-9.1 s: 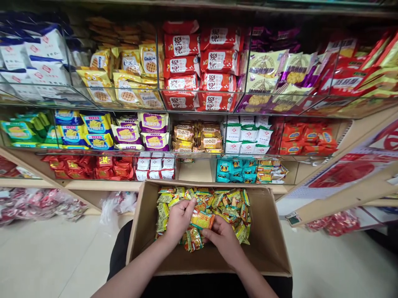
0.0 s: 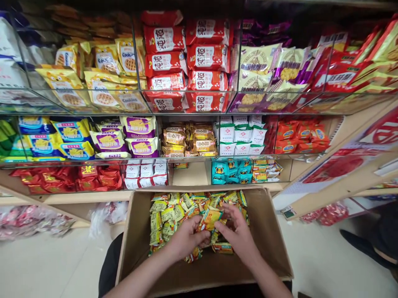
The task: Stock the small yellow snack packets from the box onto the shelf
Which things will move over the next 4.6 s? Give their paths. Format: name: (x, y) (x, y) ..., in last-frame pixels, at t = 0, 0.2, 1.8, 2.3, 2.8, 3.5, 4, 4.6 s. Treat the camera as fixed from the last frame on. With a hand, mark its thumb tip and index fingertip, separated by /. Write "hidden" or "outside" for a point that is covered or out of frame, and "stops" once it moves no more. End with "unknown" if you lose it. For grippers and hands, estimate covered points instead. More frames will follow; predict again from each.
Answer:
open cardboard box: (202, 238) (202, 238) (167, 212) (165, 209) (166, 218) (206, 240) stops
small yellow snack packets: (211, 219) (206, 222) hidden hidden hidden (180, 168) stops
left hand: (214, 236)/(212, 232) (203, 230)/(203, 228) (161, 186)/(160, 193) (161, 186)/(159, 193) (161, 186)/(158, 193) (198, 219)/(196, 215) (216, 239)/(212, 217) (196, 219)/(204, 220)

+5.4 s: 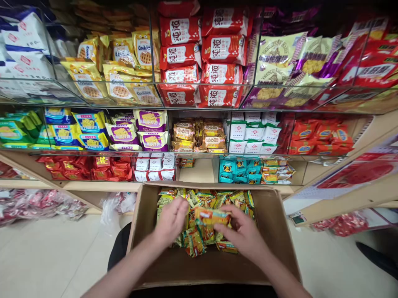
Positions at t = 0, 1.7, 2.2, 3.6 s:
open cardboard box: (211, 236) (188, 215) (209, 232) (213, 237)
small yellow snack packets: (212, 217) (182, 167) (187, 166) (187, 166)
left hand: (185, 200)/(184, 210) (163, 177)/(161, 184) (164, 177)/(159, 187) (201, 224)/(207, 226)
right hand: (219, 223)/(219, 211) (186, 171)/(188, 165) (208, 239)/(205, 222) (230, 226)/(224, 232)

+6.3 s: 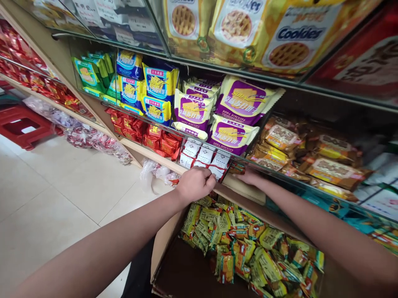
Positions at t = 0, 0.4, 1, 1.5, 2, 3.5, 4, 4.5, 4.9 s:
open cardboard box: (243, 252) outside outside outside outside (268, 290) (245, 250) (248, 259) (275, 294)
small yellow snack packets: hidden hidden hidden outside outside (253, 186) (236, 170) (237, 173) (242, 172)
left hand: (213, 176)/(209, 183) (216, 177)/(208, 186) (245, 259)/(264, 255) outside/(277, 285) (297, 297)/outside (218, 180)/(210, 189) (213, 180)/(211, 186) (213, 179)/(209, 186) (216, 180)/(210, 188)
right hand: (233, 175)/(237, 169) (295, 289)/(286, 278) (280, 280)/(283, 271) outside outside (259, 192)/(262, 188) (235, 173)/(240, 174) (249, 185)/(254, 179) (253, 267)/(254, 261)

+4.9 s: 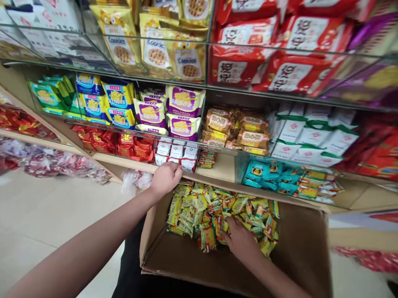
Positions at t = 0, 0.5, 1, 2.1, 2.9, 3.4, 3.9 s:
open cardboard box: (233, 236) (236, 241) (236, 241) (236, 241) (219, 228) (212, 213) (213, 212)
small yellow snack packets: hidden (225, 230) (232, 243) (232, 246) (211, 170) (202, 166) (202, 166)
left hand: (181, 166)/(179, 175) (198, 203)/(203, 191) (230, 240)/(224, 233) (239, 249)/(237, 236) (189, 163)/(185, 168) stops
right hand: (224, 229)/(225, 225) (226, 230)/(229, 228) (246, 234)/(243, 238) (245, 236)/(246, 239) (215, 173)/(213, 170) (205, 170)/(205, 166) (204, 170)/(204, 163)

